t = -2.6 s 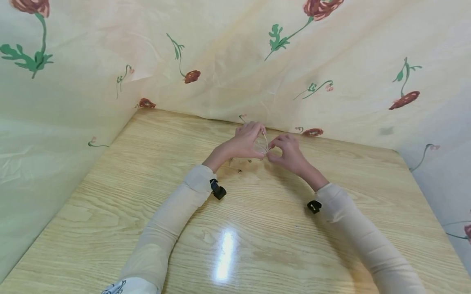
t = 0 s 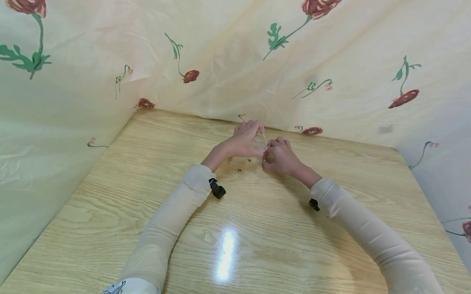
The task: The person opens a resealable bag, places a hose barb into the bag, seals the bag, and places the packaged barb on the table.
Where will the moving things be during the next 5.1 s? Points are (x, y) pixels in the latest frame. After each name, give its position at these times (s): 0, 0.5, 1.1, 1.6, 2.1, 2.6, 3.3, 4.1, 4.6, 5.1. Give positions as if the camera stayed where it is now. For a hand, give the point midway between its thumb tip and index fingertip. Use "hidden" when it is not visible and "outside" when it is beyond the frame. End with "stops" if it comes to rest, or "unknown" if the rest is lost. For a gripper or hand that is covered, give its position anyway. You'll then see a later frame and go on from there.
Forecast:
small clear hose barb: hidden (267, 155) (268, 152) (269, 149) (270, 145) (269, 143) (268, 143) (266, 141) stops
right hand: (272, 163) (276, 155) (280, 150) (280, 147) (282, 143) (280, 141) (279, 143) (277, 140) stops

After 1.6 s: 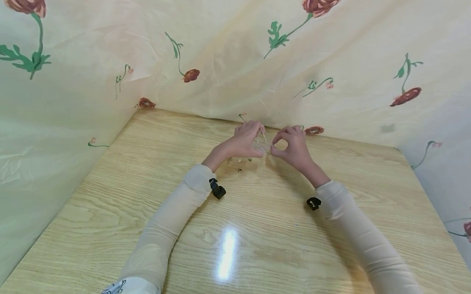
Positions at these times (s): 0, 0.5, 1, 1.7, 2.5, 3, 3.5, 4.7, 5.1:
small clear hose barb: (270, 148) (271, 144) (270, 142) (269, 142) (267, 141) (265, 139) (264, 139) hidden hidden
right hand: (281, 146) (282, 142) (281, 140) (280, 142) (278, 139) (276, 139) stops

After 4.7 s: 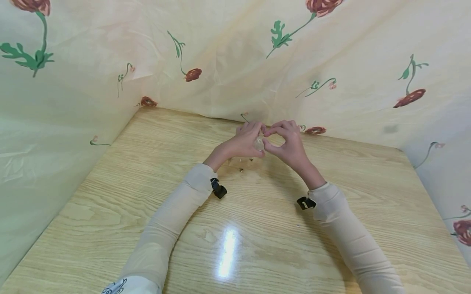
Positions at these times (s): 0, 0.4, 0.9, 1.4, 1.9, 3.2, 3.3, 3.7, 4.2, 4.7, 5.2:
right hand: (272, 139) (274, 139) (276, 143) (276, 145) (271, 151) (260, 161) (260, 161) (259, 162) (258, 163) (260, 164) (264, 164)

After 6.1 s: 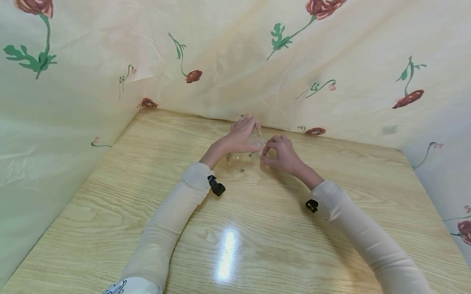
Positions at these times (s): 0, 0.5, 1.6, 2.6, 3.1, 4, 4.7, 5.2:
small clear hose barb: (262, 156) (264, 153) (269, 138) (267, 131) (263, 133) hidden hidden hidden
right hand: (272, 157) (274, 153) (281, 137) (279, 132) (274, 135) (269, 137) stops

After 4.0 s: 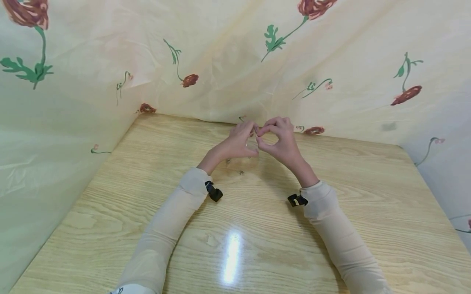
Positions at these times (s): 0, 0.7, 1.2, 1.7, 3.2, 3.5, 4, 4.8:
right hand: (266, 138) (266, 137) (266, 137) (269, 136) (270, 147) (268, 150) (264, 153) (262, 154)

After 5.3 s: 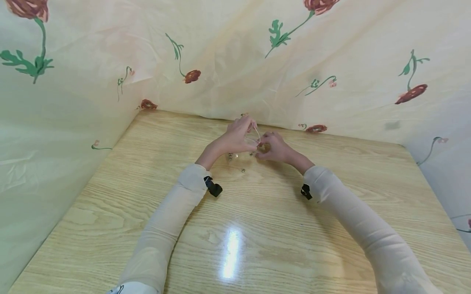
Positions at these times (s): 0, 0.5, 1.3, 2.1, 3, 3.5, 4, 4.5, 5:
small clear hose barb: hidden hidden hidden hidden hidden (263, 152) (266, 147) (266, 142) (268, 135)
right hand: (265, 153) (264, 153) (264, 155) (266, 158) (268, 157) (273, 152) (277, 145) (278, 139) (278, 133)

